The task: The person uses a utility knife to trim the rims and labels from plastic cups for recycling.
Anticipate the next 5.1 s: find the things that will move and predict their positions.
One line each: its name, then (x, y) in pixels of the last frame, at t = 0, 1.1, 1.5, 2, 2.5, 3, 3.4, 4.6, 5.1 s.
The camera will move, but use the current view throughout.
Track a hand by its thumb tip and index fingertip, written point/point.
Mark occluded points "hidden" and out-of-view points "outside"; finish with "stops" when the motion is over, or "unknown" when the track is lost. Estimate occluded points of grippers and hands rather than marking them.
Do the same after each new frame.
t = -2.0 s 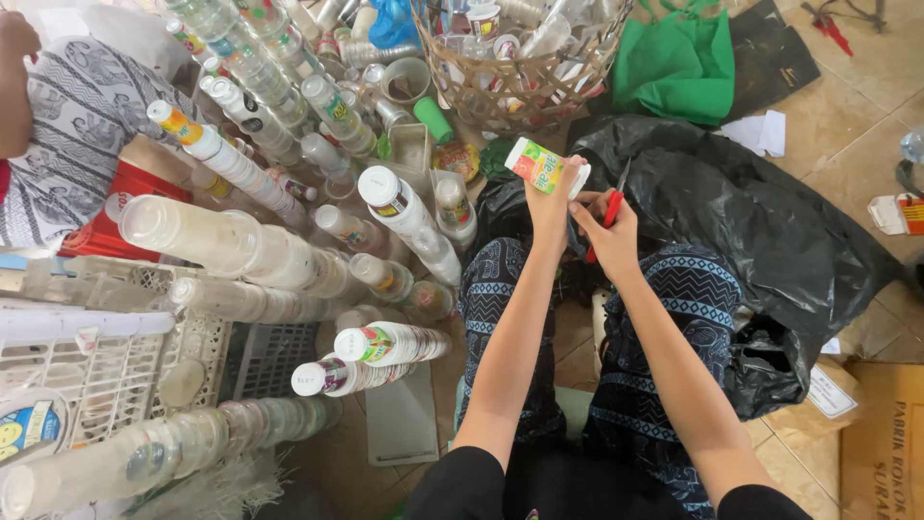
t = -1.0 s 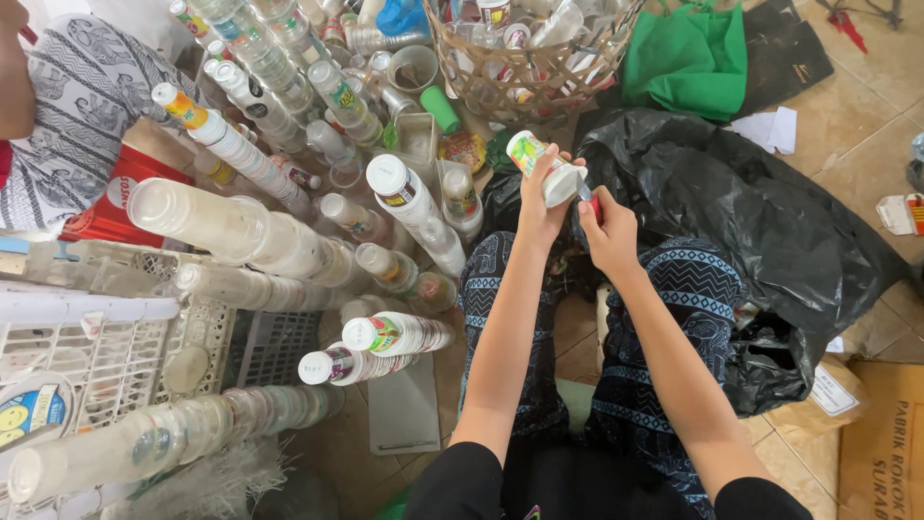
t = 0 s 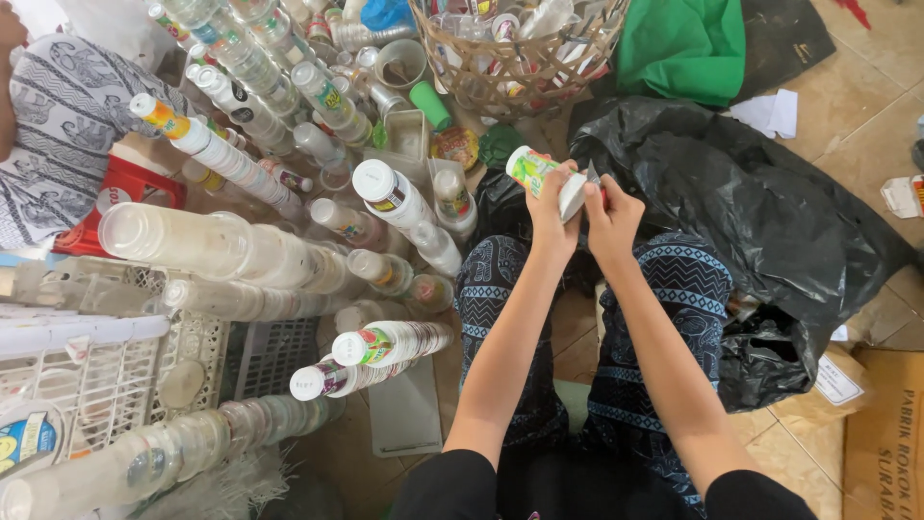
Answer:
white plastic cup with green label: (544, 178) (511, 186) (521, 181) (525, 184) (529, 182) (529, 178) (526, 160) (528, 187) (526, 192)
red utility knife: (595, 185) (551, 210) (557, 207) (567, 204) (567, 200) (565, 191) (575, 194) (574, 228) (589, 219)
left hand: (560, 169)/(550, 159) (519, 169)/(522, 168) (533, 169)/(535, 165) (538, 171)/(541, 167) (541, 168)/(540, 165) (528, 161)/(551, 154) (513, 153)/(532, 143) (512, 158)/(519, 164) (508, 160)/(513, 167)
right hand: (586, 182)/(593, 195) (533, 207)/(549, 204) (541, 199)/(550, 189) (552, 198)/(563, 203) (554, 197)/(564, 204) (561, 193)/(563, 207) (573, 189)/(574, 217) (547, 232)/(574, 225) (564, 225)/(589, 217)

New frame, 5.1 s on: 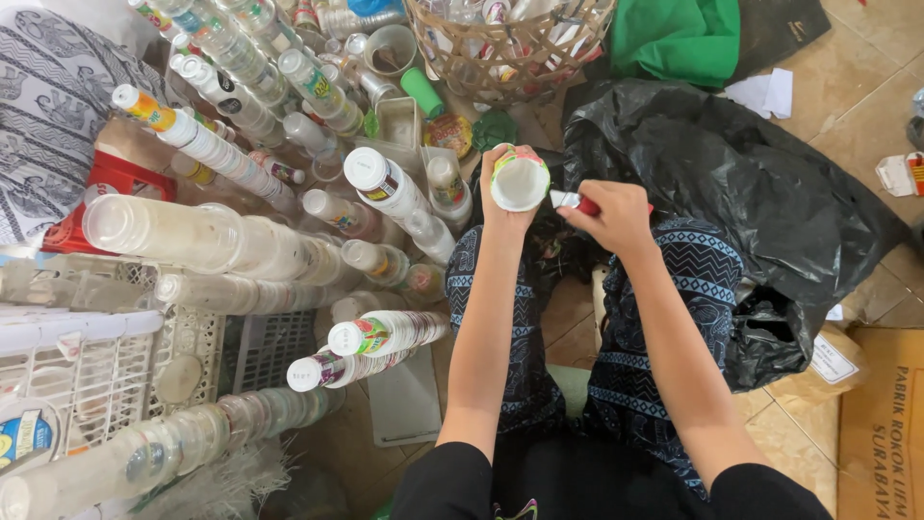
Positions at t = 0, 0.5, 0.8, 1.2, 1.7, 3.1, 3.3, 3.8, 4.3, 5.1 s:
white plastic cup with green label: (520, 178) (523, 179) (524, 177) (524, 172) (522, 173) (517, 176) (518, 175) (523, 177) (529, 178) (531, 157)
left hand: (501, 145)/(507, 152) (503, 147)/(514, 154) (503, 146)/(514, 152) (504, 144)/(513, 149) (502, 147)/(512, 152) (501, 152)/(504, 155) (501, 152)/(510, 153) (505, 153)/(513, 154) (511, 153)/(521, 154) (515, 145)/(516, 134)
right hand: (559, 211)/(584, 202) (554, 206)/(581, 200) (551, 213)/(577, 204) (551, 207)/(579, 200) (548, 202)/(578, 198) (544, 214)/(567, 206) (546, 211)/(567, 204) (552, 205)/(573, 199) (563, 187)/(590, 193) (567, 184)/(568, 189)

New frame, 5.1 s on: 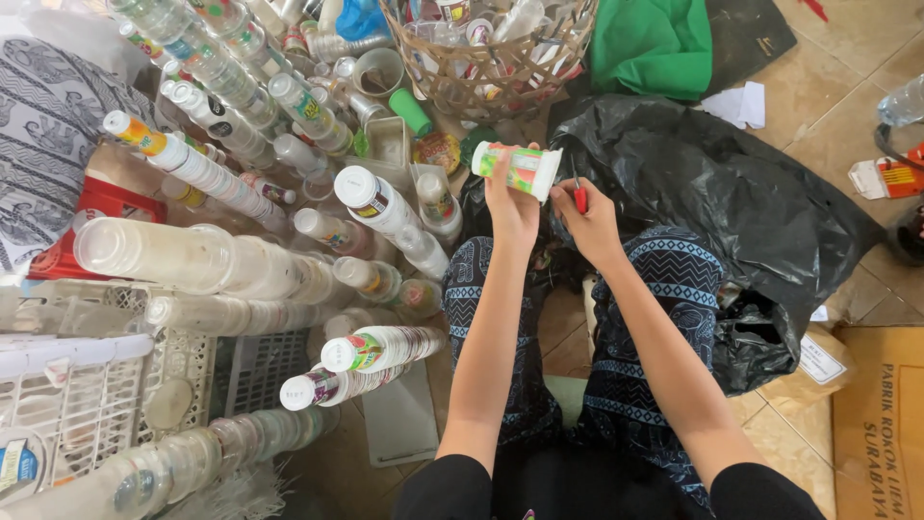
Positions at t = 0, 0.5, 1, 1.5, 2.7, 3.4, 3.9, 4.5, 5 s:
white plastic cup with green label: (517, 168) (497, 175) (495, 178) (490, 184) (492, 176) (497, 186) (494, 185) (484, 176) (482, 182)
red utility knife: (580, 199) (602, 175) (554, 203) (559, 192) (555, 204) (560, 182) (546, 212) (544, 226) (546, 228)
left hand: (501, 156)/(502, 145) (472, 154)/(483, 155) (478, 154)/(483, 155) (472, 158)/(476, 160) (458, 155)/(483, 145) (467, 161)/(476, 168) (453, 156)/(473, 164) (448, 163)/(466, 138) (424, 179)/(462, 142)
right hand: (554, 192)/(555, 197) (579, 163)/(575, 166) (532, 199)/(537, 202) (549, 187)/(555, 179) (529, 209)/(551, 204) (535, 197)/(555, 197) (520, 221)/(542, 216) (521, 230)/(537, 224) (518, 237)/(543, 232)

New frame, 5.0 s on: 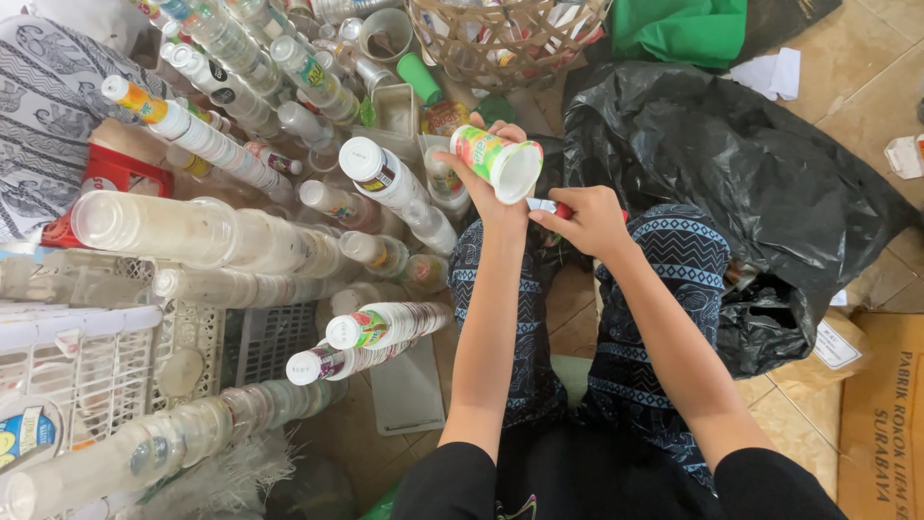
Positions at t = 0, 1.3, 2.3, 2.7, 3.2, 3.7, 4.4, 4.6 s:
white plastic cup with green label: (497, 160) (502, 176) (508, 171) (523, 175) (520, 173) (523, 170) (502, 155) (497, 165)
red utility knife: (562, 209) hidden (559, 201) (572, 188) (571, 198) (570, 189) (557, 203) (553, 207)
left hand: (436, 156)/(477, 117) (467, 161)/(477, 145) (479, 147)/(488, 142) (492, 151)/(508, 154) (489, 150)/(506, 155) (490, 146)/(510, 149) (472, 139)/(493, 117) (470, 146)/(480, 135)
right hand: (532, 218)/(558, 214) (539, 186)/(535, 217) (533, 198)/(550, 192) (550, 180)/(577, 195) (543, 199)/(557, 195) (544, 183)/(570, 199) (545, 194)/(557, 222) (533, 209)/(538, 206)

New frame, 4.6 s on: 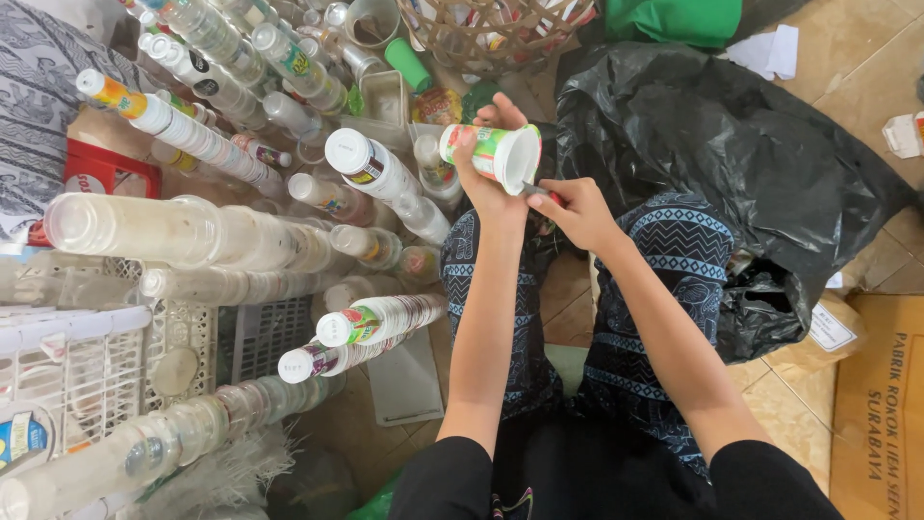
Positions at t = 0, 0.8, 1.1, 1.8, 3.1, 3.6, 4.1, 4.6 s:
white plastic cup with green label: (494, 153) (502, 160) (473, 150) (353, 315) (379, 315) (382, 305) (391, 311) (391, 311)
red utility knife: (552, 196) (558, 172) (562, 163) (520, 157) (530, 167) (705, 144) (774, 222) (707, 223)
large black plastic bag: (755, 169) (755, 169) (755, 169) (755, 169) (755, 169) (755, 169) (755, 169) (758, 109)
left hand: (466, 134)/(476, 123) (476, 140)/(481, 139) (453, 126)/(462, 126) (374, 288)/(345, 294) (403, 294)/(369, 294) (414, 300)/(363, 330) (471, 274)/(469, 305) (583, 168)/(582, 155)
right hand: (531, 199)/(537, 196) (543, 180)/(551, 177) (553, 166)/(562, 183) (512, 159)/(520, 179) (506, 166)/(524, 180) (715, 106)/(700, 135) (755, 204)/(759, 219) (698, 215)/(712, 218)

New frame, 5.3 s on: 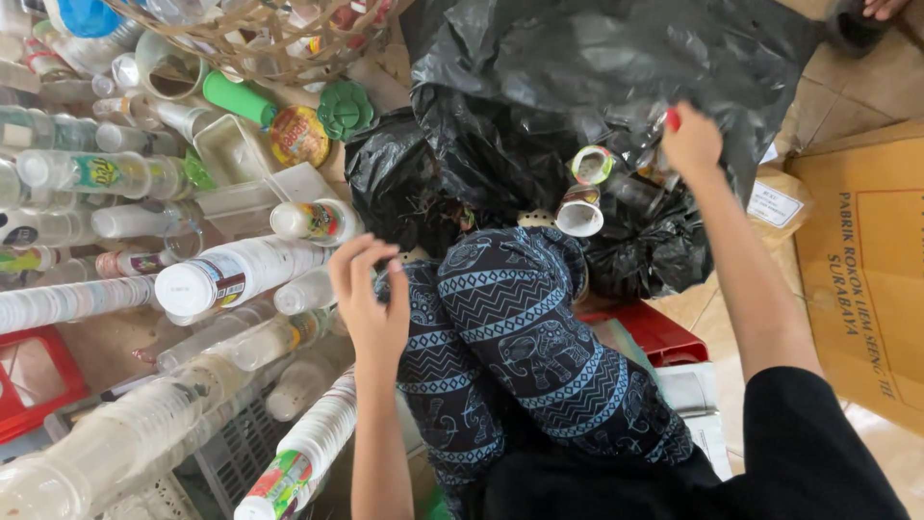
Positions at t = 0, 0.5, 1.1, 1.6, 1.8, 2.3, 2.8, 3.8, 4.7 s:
red utility knife: (673, 121) (702, 120) (700, 185) (667, 196) (658, 182) (677, 181) (603, 208) (379, 279) (396, 302)
white plastic cup with orange label: hidden hidden (666, 180) (643, 185) (641, 176) (657, 174) (529, 189) (294, 272) (321, 283)
large black plastic bag: (599, 94) (594, 86) (615, 101) stops
left hand: (393, 262)/(388, 252) (529, 236)/(524, 204) (501, 213)/(500, 188) (503, 203)/(499, 178) (505, 203)/(500, 179) (494, 205)/(489, 180) (422, 175)/(431, 170) (273, 244)/(278, 219) (298, 239)/(294, 217)
right hand: (665, 118)/(674, 116) (701, 127)/(712, 115) (697, 176)/(706, 160) (654, 180)/(651, 193) (648, 173)/(660, 167) (671, 173)/(677, 169) (568, 215)/(568, 216) (325, 302)/(364, 276) (347, 331)/(352, 282)

